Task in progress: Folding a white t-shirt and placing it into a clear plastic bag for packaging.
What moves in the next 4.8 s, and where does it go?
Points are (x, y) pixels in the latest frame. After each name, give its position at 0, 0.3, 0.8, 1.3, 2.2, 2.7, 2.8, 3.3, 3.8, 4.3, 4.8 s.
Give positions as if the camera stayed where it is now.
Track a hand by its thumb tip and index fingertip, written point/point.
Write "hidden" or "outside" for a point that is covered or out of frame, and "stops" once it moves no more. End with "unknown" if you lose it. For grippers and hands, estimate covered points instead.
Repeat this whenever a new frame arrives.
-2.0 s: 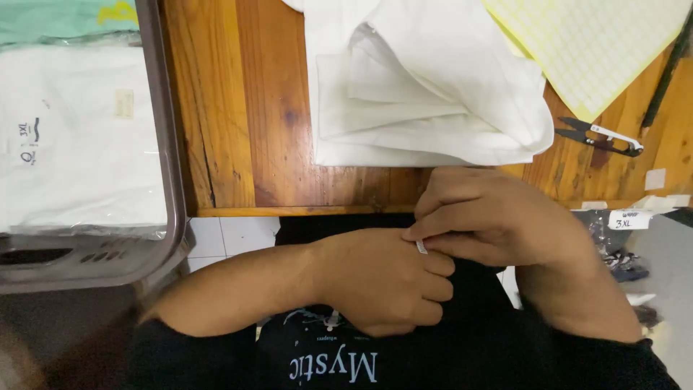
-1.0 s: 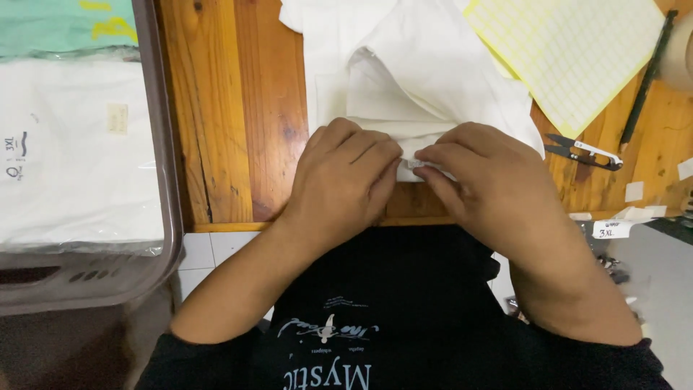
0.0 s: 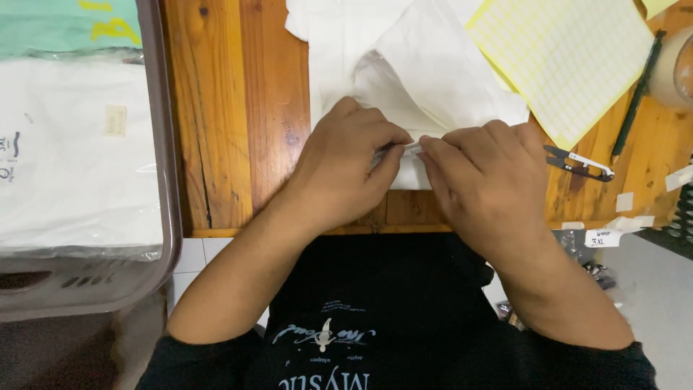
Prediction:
white t-shirt: (417, 81) (416, 83) (417, 83) (426, 79) (425, 101) (417, 94) (421, 88) (436, 79) (447, 68) (435, 82) (436, 92)
yellow-edged sheet of labels: (563, 63) (563, 63) (563, 63) (563, 63) (563, 63) (563, 63) (563, 63) (563, 63) (592, 21) (573, 46) (573, 46)
left hand: (398, 145)/(409, 147) (414, 156)/(410, 155) (411, 155)/(404, 160) (398, 169)/(406, 174) (359, 107)/(374, 102) (375, 89)/outside (382, 110)/(419, 19) (370, 111)/(415, 55) (443, 112)/(426, 68) (363, 122)/(409, 65) (372, 160)/(387, 163)
right hand: (427, 140)/(429, 144) (431, 136)/(423, 147) (421, 163)/(425, 140) (423, 177)/(428, 179) (493, 119)/(507, 106) (461, 140)/(455, 84) (452, 168)/(433, 127) (547, 93)/(577, 41) (539, 115)/(543, 98) (511, 152)/(516, 113) (515, 173)/(512, 154)

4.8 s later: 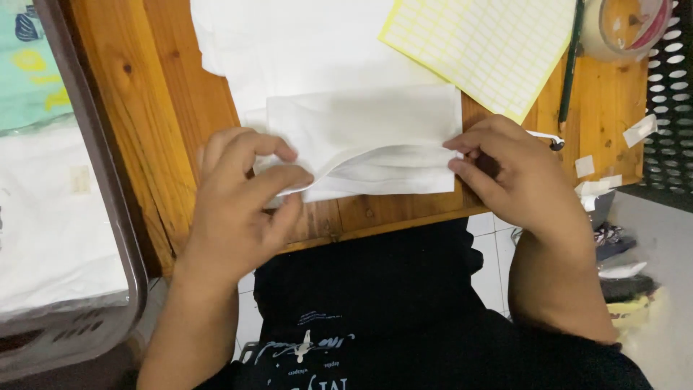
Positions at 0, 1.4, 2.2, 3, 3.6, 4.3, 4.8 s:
white t-shirt: (341, 108) (333, 79) (343, 92) (350, 108) (344, 101) (335, 86) (339, 73)
left hand: (294, 184)/(307, 185) (403, 137)/(413, 122) (425, 168)/(438, 174) (278, 174)/(260, 146) (270, 174)/(261, 147) (242, 142)/(270, 111) (255, 44)/(224, 93)
right hand: (452, 166)/(447, 148) (428, 122)/(442, 100) (454, 173)/(461, 152) (449, 179)/(460, 150) (461, 120)/(466, 90) (454, 122)/(451, 43) outside

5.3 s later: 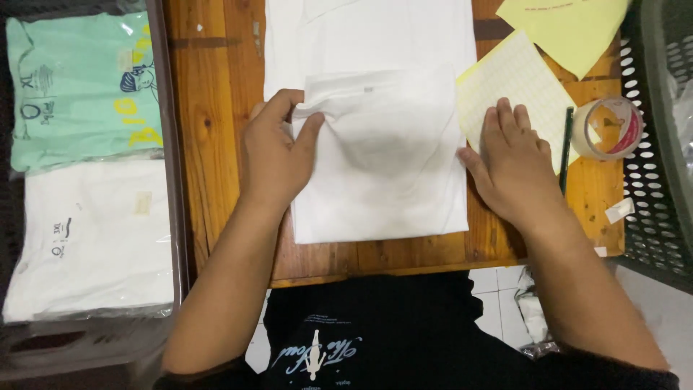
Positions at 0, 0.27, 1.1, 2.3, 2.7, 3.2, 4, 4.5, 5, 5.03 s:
white t-shirt: (374, 119) (372, 111) (371, 111) (371, 153) (364, 159) (367, 165) (370, 152) (367, 141) stops
yellow-edged sheet of labels: (520, 97) (525, 92) (534, 112) stops
left hand: (316, 118)/(310, 104) (310, 118)/(290, 97) (313, 114)/(283, 87) (300, 266)/(308, 256) (281, 251)/(284, 240) (294, 232)/(320, 222) (277, 144)/(281, 126) (266, 169)/(274, 144) (297, 209)/(310, 192) (297, 206)/(311, 191)
right hand: (463, 150)/(492, 109) (470, 119)/(497, 88) (437, 91)/(438, 54) (449, 276)/(442, 260) (423, 233)/(411, 204) (444, 240)/(402, 205) (427, 147)/(422, 124) (465, 151)/(460, 133) (436, 202)/(428, 180) (437, 199)/(430, 178)

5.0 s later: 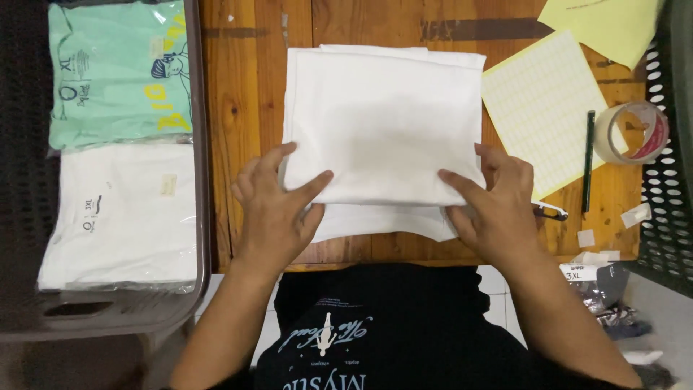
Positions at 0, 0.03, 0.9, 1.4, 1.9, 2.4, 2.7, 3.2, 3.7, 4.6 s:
white t-shirt: (384, 139) (385, 138) (423, 155) (395, 168) (375, 140) (373, 135) (382, 152) (393, 150) (393, 143) (390, 141)
left hand: (316, 196)/(330, 180) (316, 193)/(331, 179) (334, 192)/(355, 163) (313, 335)/(336, 300) (318, 275)/(331, 257) (334, 264)/(343, 243) (336, 340)/(364, 268) (295, 2)/outside outside (279, 247)/(336, 215)
right hand: (450, 197)/(444, 174) (452, 193)/(446, 172) (356, 180)/(360, 130) (377, 105)/(380, 55) (443, 71)/(445, 19) (499, 215)/(451, 198) (468, 247)/(440, 238) (477, 274)/(430, 245) (465, 260)/(431, 245) (463, 279)/(434, 231)

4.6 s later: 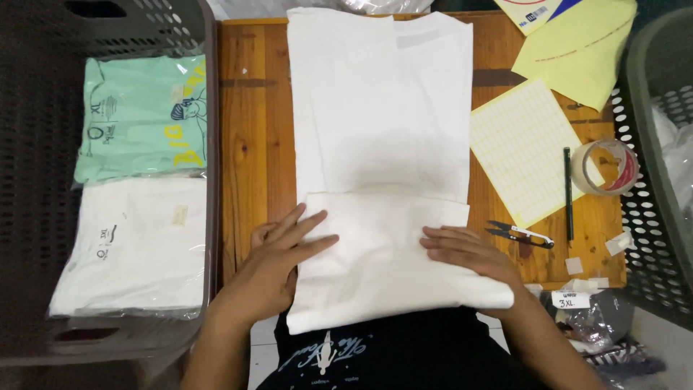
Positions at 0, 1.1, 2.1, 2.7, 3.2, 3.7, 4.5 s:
white t-shirt: (384, 173) (391, 156) (384, 180) (383, 182) (365, 152) (373, 181) (369, 190)
left hand: (283, 272)/(336, 241) (319, 129)/(311, 127) (315, 220)/(318, 212) (343, 336)/(364, 347) (347, 202)/(391, 184) (317, 189)/(302, 148) (291, 166)/(290, 169)
right hand: (454, 300)/(427, 255) (454, 149)/(479, 125) (450, 176)/(451, 149) (372, 247)/(347, 223) (414, 179)/(407, 152) (450, 221)/(454, 191) (450, 234)/(460, 190)

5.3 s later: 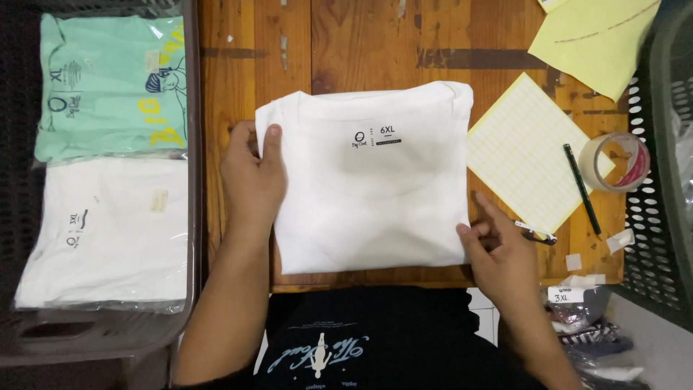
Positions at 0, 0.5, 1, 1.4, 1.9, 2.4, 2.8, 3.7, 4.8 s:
roll of tape: (614, 163) (614, 163) (614, 163) (605, 157) (479, 181) (458, 179) (456, 183) (577, 132) (630, 105)
left hand: (270, 129)/(270, 133) (309, 239)/(286, 202) (325, 223)/(319, 200) (410, 245)/(410, 192) (484, 184)/(496, 156) (450, 176)/(455, 173) (457, 165)/(456, 173) (457, 144)/(472, 107) (430, 170)/(419, 111)
right hand: (462, 232)/(481, 199) (447, 256)/(456, 210) (571, 226)/(580, 209) (596, 176)/(607, 166) (505, 212)/(505, 206) (459, 209)/(463, 200) (436, 202)/(463, 153) (550, 148)/(596, 94) outside

